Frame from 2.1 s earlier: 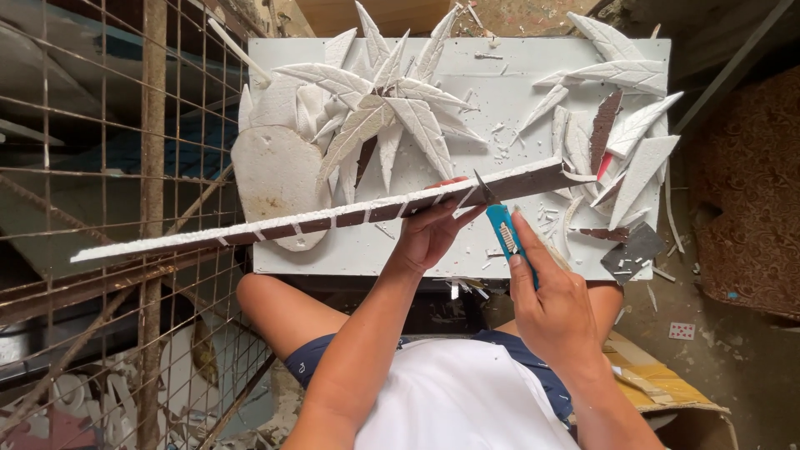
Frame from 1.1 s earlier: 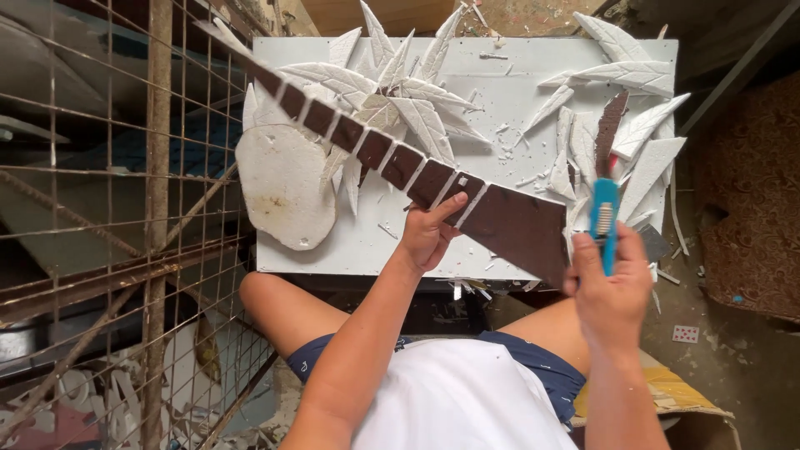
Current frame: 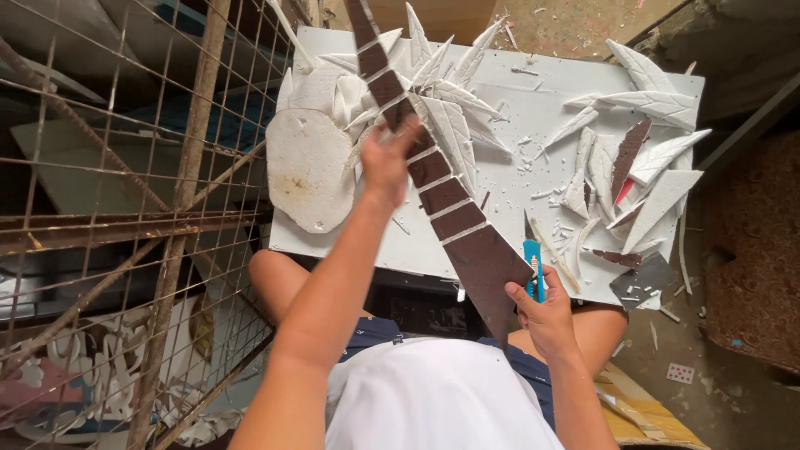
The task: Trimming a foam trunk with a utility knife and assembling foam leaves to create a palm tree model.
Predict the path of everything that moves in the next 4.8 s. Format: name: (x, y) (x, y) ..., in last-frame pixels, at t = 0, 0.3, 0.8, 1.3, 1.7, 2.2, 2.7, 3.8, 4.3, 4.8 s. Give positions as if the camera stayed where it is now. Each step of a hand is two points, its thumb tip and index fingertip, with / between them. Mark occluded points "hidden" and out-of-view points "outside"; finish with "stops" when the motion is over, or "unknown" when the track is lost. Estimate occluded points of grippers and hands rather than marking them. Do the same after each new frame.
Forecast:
brown striped foam trunk: (431, 172) (569, 135) (560, 133) (537, 143) (437, 123) (385, 195) (383, 237) (351, 239) (391, 244) (398, 246)
blue utility knife: (534, 265) (608, 276) (577, 273) (533, 263) (465, 259) (561, 215) (580, 193) stops
white foam palm leaf crown: (421, 95) (421, 95) (421, 98) (408, 24) (433, 10) (519, 37) (498, 123) (526, 115) (534, 110) (541, 106)
left hand: (414, 124)/(396, 122) (371, 111)/(369, 114) (423, 163)/(406, 163) (436, 106)/(433, 103) (458, 5)/(455, 2) (461, 108)/(459, 110) (446, 185)/(442, 175) (451, 186)/(440, 154) (446, 165)/(450, 155) (472, 143)/(472, 141)
right hand: (506, 285)/(524, 271) (583, 272)/(600, 275) (558, 264)/(571, 273) (515, 260)/(521, 260) (433, 271)/(441, 262) (550, 241)/(556, 230) (533, 185)/(563, 167) (531, 172)/(540, 172) (542, 164)/(550, 164) (547, 161)/(556, 160)

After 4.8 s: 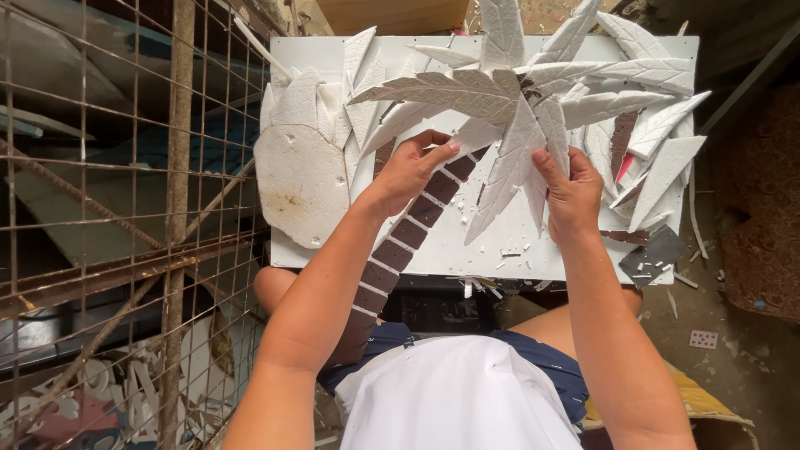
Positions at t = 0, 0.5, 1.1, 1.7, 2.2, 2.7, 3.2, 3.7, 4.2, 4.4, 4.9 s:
brown striped foam trunk: (392, 255) (398, 256) (390, 257) (346, 223) (401, 220) (398, 216) (506, 140) (511, 126) (432, 239) (426, 236) (419, 220)
white foam palm leaf crown: (525, 93) (528, 85) (526, 81) (489, 54) (576, 82) (577, 69) (579, 65) (585, 71) (522, 35) (523, 34) (502, 35)
left hand: (455, 142)/(456, 138) (472, 142)/(470, 136) (465, 144)/(462, 143) (452, 89)/(445, 71) (514, 159)/(509, 124) (497, 146)/(501, 118) (527, 140)/(520, 102) (522, 123)/(525, 87) (486, 110)/(494, 83) (483, 112)/(489, 71) (467, 97)/(481, 64)
right hand: (537, 149)/(547, 147) (542, 141)/(552, 140) (552, 145)/(546, 141) (515, 152)/(523, 116) (529, 145)/(533, 118) (537, 142)/(543, 116) (534, 147)/(551, 113) (533, 129)/(556, 92) (493, 107)/(518, 66) (502, 120)/(521, 72) (596, 139)/(598, 120)

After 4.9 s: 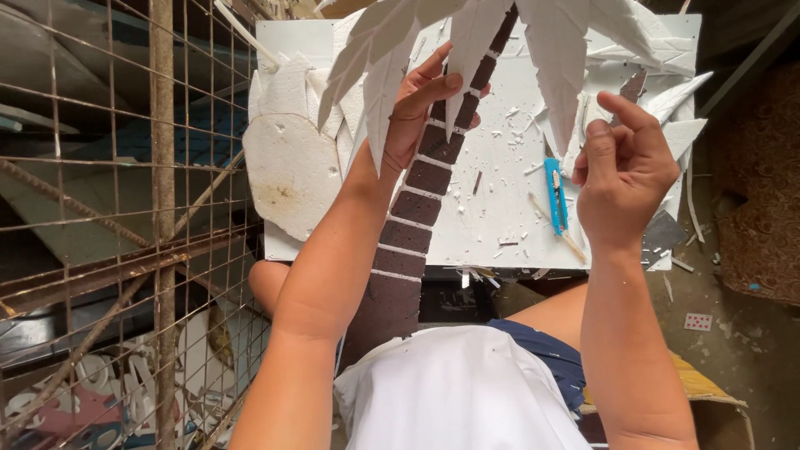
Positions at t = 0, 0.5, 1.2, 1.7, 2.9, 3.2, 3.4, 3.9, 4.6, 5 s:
brown striped foam trunk: (415, 210) (388, 196) (453, 174) (447, 149) (392, 249) (391, 255) (389, 253) (390, 257) stops
white foam palm leaf crown: (500, 13) (456, 17) (483, 6) outside (460, 80) (460, 101) (458, 98) (470, 96) (476, 87) (480, 90)
left hand: (464, 80)/(478, 45) (428, 98)/(441, 65) (492, 22)/outside (486, 21)/outside (431, 156)/(437, 135) (431, 174)/(438, 154) (431, 171)/(439, 150) (436, 172)/(442, 150) (429, 156)/(450, 147) (422, 145)/(447, 141)
right hand: (599, 122)/(600, 103) (590, 161)/(582, 152) (501, 128)/(534, 98) (589, 22)/outside (493, 186)/(497, 176) (489, 201)/(492, 192) (490, 199)/(490, 191) (542, 115)/(551, 88) (519, 116)/(522, 103) (534, 116)/(536, 97)

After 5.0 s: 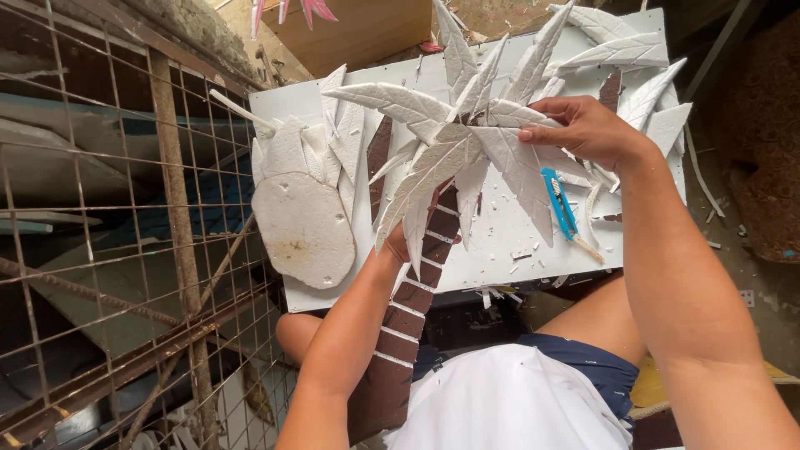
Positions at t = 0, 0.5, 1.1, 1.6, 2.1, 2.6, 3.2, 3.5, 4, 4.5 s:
brown striped foam trunk: (412, 296) (412, 296) (408, 293) (406, 289) (409, 291) (406, 295) (409, 291) (409, 293) (413, 241) (500, 116)
white foam palm leaf crown: (465, 122) (467, 122) (481, 91) (484, 88) (485, 86) (479, 84) (492, 70) (493, 72) (487, 24) (366, 19)
left hand: (420, 181)/(444, 173) (424, 183)/(440, 172) (425, 187)/(444, 168) (416, 180)/(437, 164) (425, 178)/(454, 167) (422, 183)/(444, 165) (425, 184)/(451, 158) (421, 177)/(457, 176) (439, 126)/(450, 122) outside
right hand: (521, 138)/(520, 120) (519, 136)/(518, 116) (494, 153)/(500, 134) (515, 144)/(518, 126) (519, 134)/(522, 112) (519, 130)/(522, 109) (527, 118)/(531, 98) (535, 124)/(529, 103) (550, 64)/(591, 21) (510, 139)/(511, 89)

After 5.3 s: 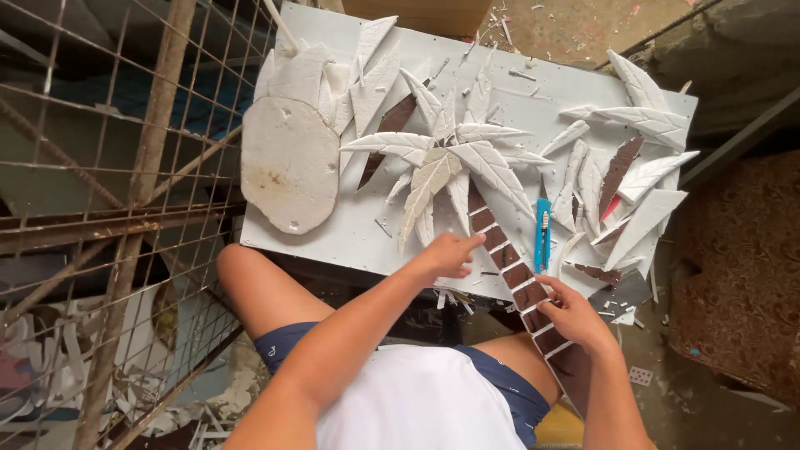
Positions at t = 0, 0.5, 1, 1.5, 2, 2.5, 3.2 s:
brown striped foam trunk: (518, 276) (517, 276) (530, 256) (516, 267) (509, 269) (504, 274) (504, 279)
white foam palm leaf crown: (445, 146) (442, 142) (445, 125) (425, 129) (436, 133) (442, 129) (440, 119)
left hand: (487, 236)/(472, 247) (443, 165)/(402, 153) (438, 156)/(402, 154) (414, 164)/(416, 128) (405, 180)/(418, 163) (406, 177)/(418, 158) (412, 170)/(423, 159)
right hand: (541, 308)/(535, 281) (542, 306)/(535, 277) (551, 290)/(558, 277) (548, 313)/(535, 278) (523, 302)/(500, 266) (491, 225)/(489, 190) (500, 217)/(494, 194)

